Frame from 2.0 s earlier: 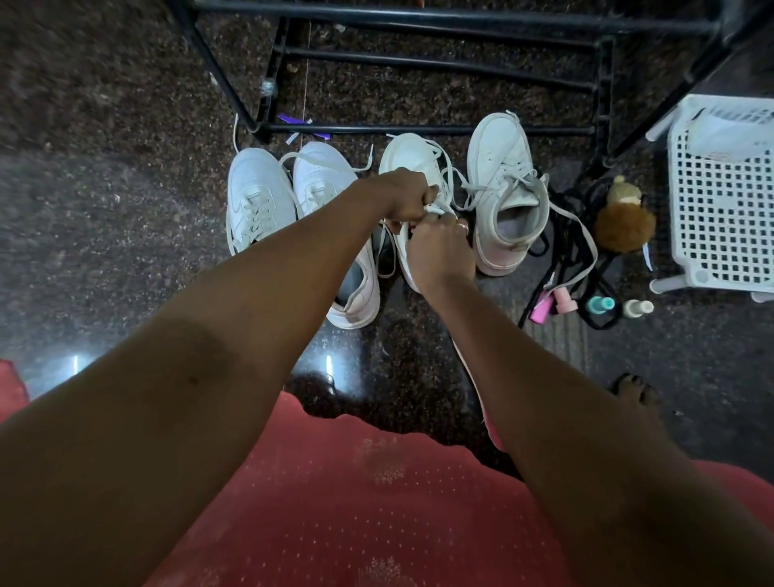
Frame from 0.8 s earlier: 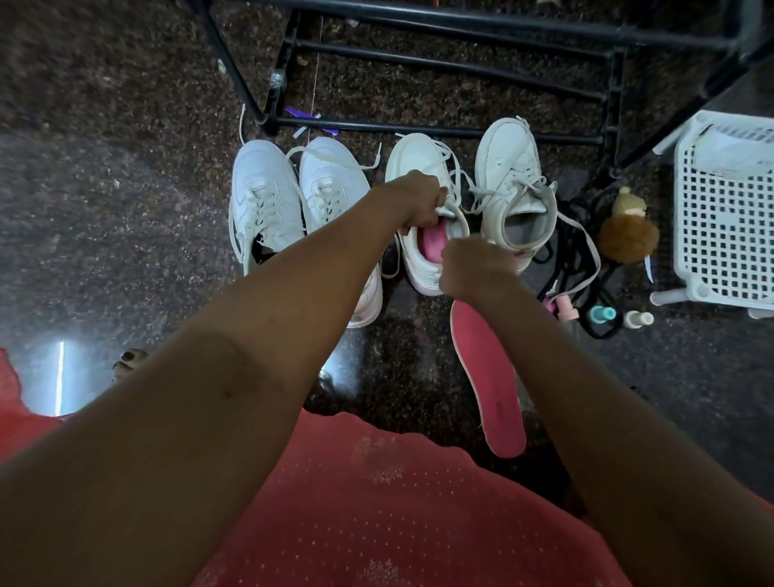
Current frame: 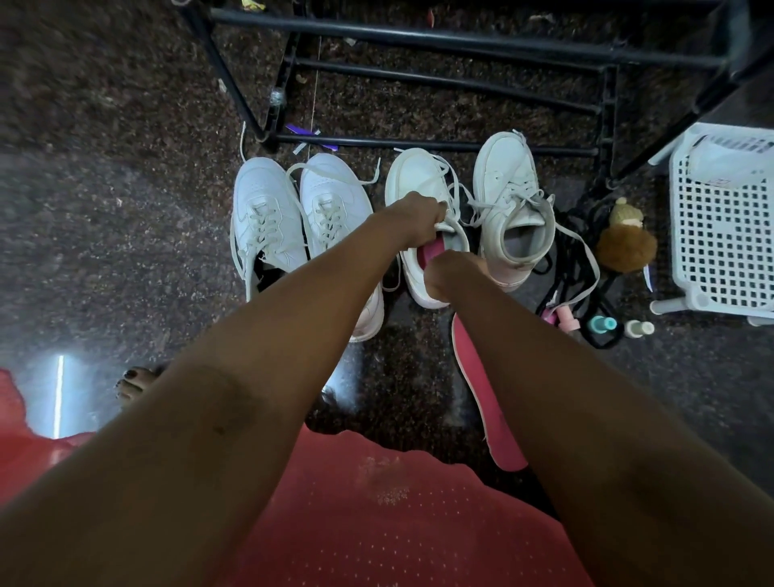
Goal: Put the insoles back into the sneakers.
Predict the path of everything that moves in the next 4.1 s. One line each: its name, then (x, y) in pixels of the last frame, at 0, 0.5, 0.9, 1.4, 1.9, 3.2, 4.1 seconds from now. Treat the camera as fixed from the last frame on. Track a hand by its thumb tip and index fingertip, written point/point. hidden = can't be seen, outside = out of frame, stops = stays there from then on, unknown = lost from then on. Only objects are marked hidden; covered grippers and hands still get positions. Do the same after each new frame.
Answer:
off-white lace-up sneaker: (513, 211) (513, 211) (513, 211) (513, 211) (511, 213) (509, 237) (507, 238)
pink insole: (487, 392) (487, 392) (526, 381) (561, 367) (729, 284) (657, 284) (587, 263)
left hand: (429, 227)/(431, 218) (412, 244)/(430, 204) (472, 341)/(480, 326) (477, 318)/(482, 345) (513, 225)/(525, 185) (516, 248)/(508, 245) (509, 248)/(503, 241)
right hand: (443, 278)/(443, 273) (437, 292)/(418, 264) (451, 415)/(514, 389) (502, 400)/(535, 378) (613, 320)/(611, 338) (578, 248)/(583, 242) (574, 239)/(579, 237)

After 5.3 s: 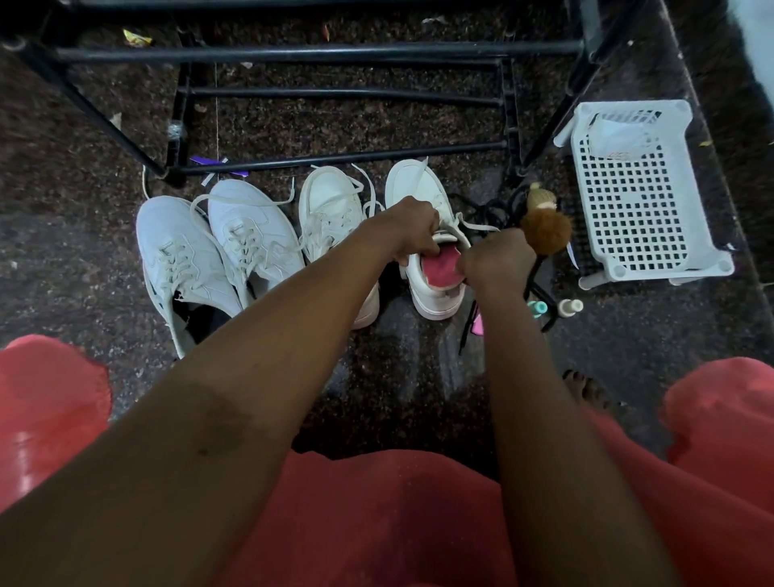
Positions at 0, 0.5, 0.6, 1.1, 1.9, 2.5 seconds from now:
right hand: (469, 251)/(473, 253) (457, 249)/(462, 246) (454, 276)/(454, 269) (437, 281)/(438, 275) (451, 305)/(449, 310) (438, 287)/(439, 280)

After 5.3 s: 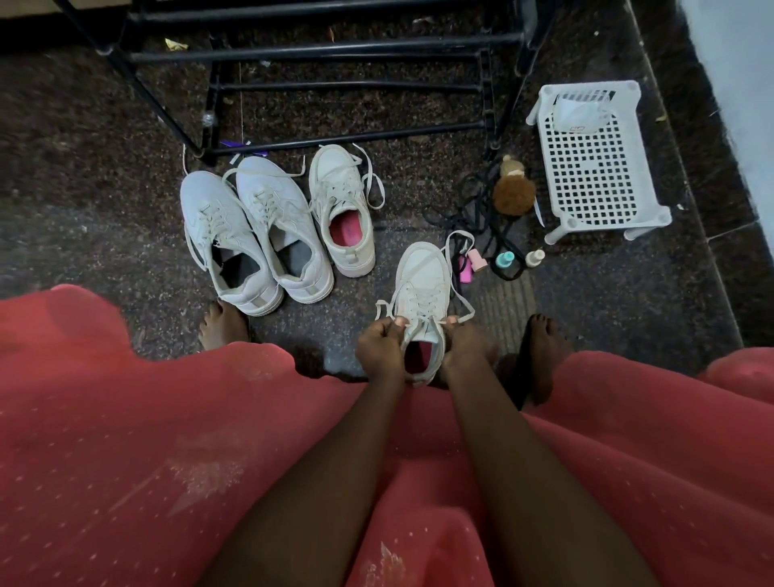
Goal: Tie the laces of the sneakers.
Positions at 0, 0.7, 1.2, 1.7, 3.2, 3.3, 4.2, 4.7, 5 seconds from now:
off-white lace-up sneaker: (422, 311) (422, 318) (425, 344) (427, 361) (422, 342) (422, 342) (417, 317) stops
left hand: (399, 320)/(402, 325) (408, 310)/(414, 310) (446, 262)/(449, 266) (480, 207)/(433, 251) (442, 203)/(457, 166) (428, 176)/(446, 176) (315, 308)/(316, 311) (399, 325)/(395, 322) (386, 323)/(386, 329)
right hand: (451, 324)/(448, 320) (448, 291)/(447, 304) (448, 209)/(453, 238) (440, 60)/(446, 89) (460, 204)/(450, 207) (454, 203)/(444, 205) (555, 290)/(556, 295) (435, 319)/(429, 317) (461, 314)/(455, 307)

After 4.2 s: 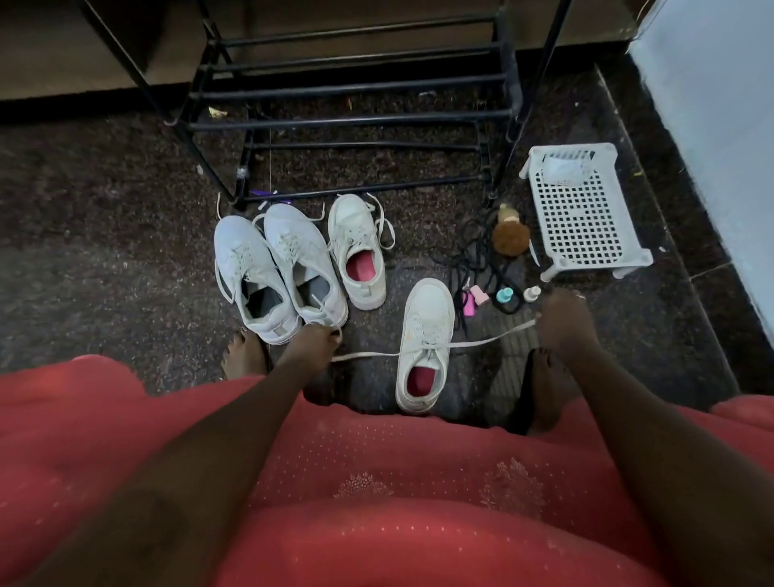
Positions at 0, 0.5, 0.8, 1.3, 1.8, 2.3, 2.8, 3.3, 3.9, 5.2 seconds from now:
left hand: (333, 336)/(333, 340) (409, 352)/(405, 350) (398, 351)/(397, 356) (393, 352)/(394, 356) (399, 309)/(412, 320) (440, 315)/(433, 318) (436, 318)/(434, 338) (430, 318)/(434, 325) (423, 336)/(425, 337) (382, 341)/(387, 346)
right hand: (550, 320)/(551, 326) (442, 348)/(437, 345) (466, 343)/(460, 337) (467, 354)/(461, 351) (461, 334)/(453, 333) (440, 314)/(440, 309) (438, 307)/(437, 306) (450, 326)/(445, 313) (442, 340)/(435, 350) (485, 351)/(478, 350)

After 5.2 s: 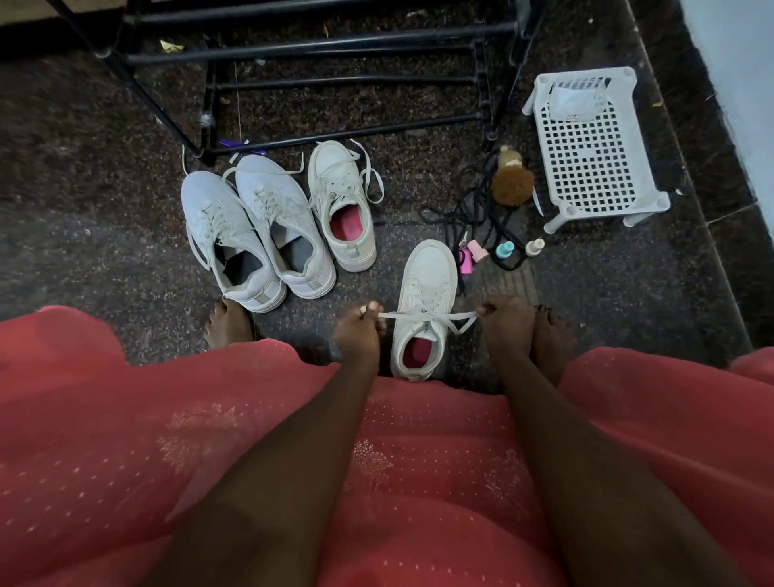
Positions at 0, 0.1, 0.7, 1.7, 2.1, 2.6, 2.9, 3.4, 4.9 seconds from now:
off-white lace-up sneaker: (342, 206) (342, 206) (342, 206) (336, 198) (357, 249) (372, 308) (375, 311) (375, 315) (333, 378)
off-white lace-up sneaker: (424, 310) (425, 311) (425, 280) (414, 190) stops
pink insole: (346, 223) (346, 223) (346, 223) (339, 217) (358, 274) (374, 345) stops
pink insole: (417, 352) (417, 352) (422, 317) (417, 210) stops
left hand: (373, 305)/(378, 310) (385, 311)/(380, 306) (409, 323)/(406, 331) (329, 235)/(326, 229) (354, 287)/(349, 270) (363, 311)/(371, 321) (346, 324)/(358, 322) (373, 331)/(372, 328) (361, 181)/(373, 190)
right hand: (483, 312)/(477, 311) (465, 307)/(466, 300) (431, 316)/(431, 310) (358, 219)/(374, 219) (382, 282)/(388, 279) (393, 306)/(395, 314) (422, 311)/(423, 316) (393, 319)/(396, 325) (333, 109)/(341, 119)

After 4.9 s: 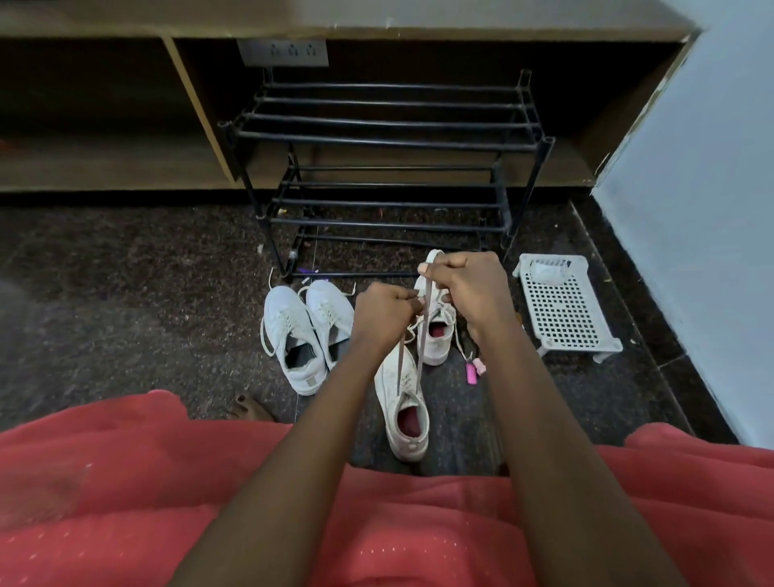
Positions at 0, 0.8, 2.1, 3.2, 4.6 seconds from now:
left hand: (422, 298)/(426, 304) (412, 286)/(403, 276) (318, 324)/(325, 334) (392, 392)/(389, 391) (397, 372)/(404, 375)
right hand: (418, 267)/(420, 271) (412, 300)/(419, 292) (513, 326)/(519, 325) (413, 393)/(408, 389) (418, 389)/(412, 374)

